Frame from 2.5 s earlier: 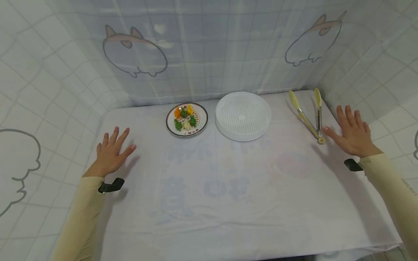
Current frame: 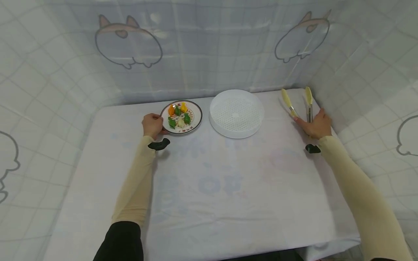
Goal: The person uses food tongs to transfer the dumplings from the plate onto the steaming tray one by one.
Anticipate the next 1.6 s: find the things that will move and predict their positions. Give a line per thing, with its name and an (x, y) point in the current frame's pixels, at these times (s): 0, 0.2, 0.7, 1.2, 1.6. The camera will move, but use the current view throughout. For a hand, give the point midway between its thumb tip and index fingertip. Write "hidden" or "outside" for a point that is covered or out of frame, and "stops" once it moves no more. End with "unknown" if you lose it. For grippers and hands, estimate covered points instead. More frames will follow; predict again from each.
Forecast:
yellow-tipped metal tongs: (301, 110) (301, 110) (300, 109) (299, 108) (296, 103)
right hand: (305, 114) (303, 115) (299, 115) (297, 116) (295, 112)

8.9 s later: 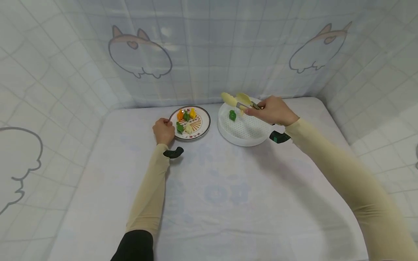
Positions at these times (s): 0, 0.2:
yellow-tipped metal tongs: (245, 104) (236, 109)
right hand: (246, 116) (239, 119)

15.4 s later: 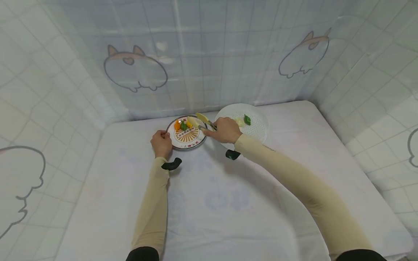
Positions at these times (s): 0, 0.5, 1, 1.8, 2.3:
yellow-tipped metal tongs: hidden (203, 126) (203, 130) (206, 124) (218, 117)
yellow dumpling: (189, 124) (189, 124) (192, 122) (196, 118) (206, 111)

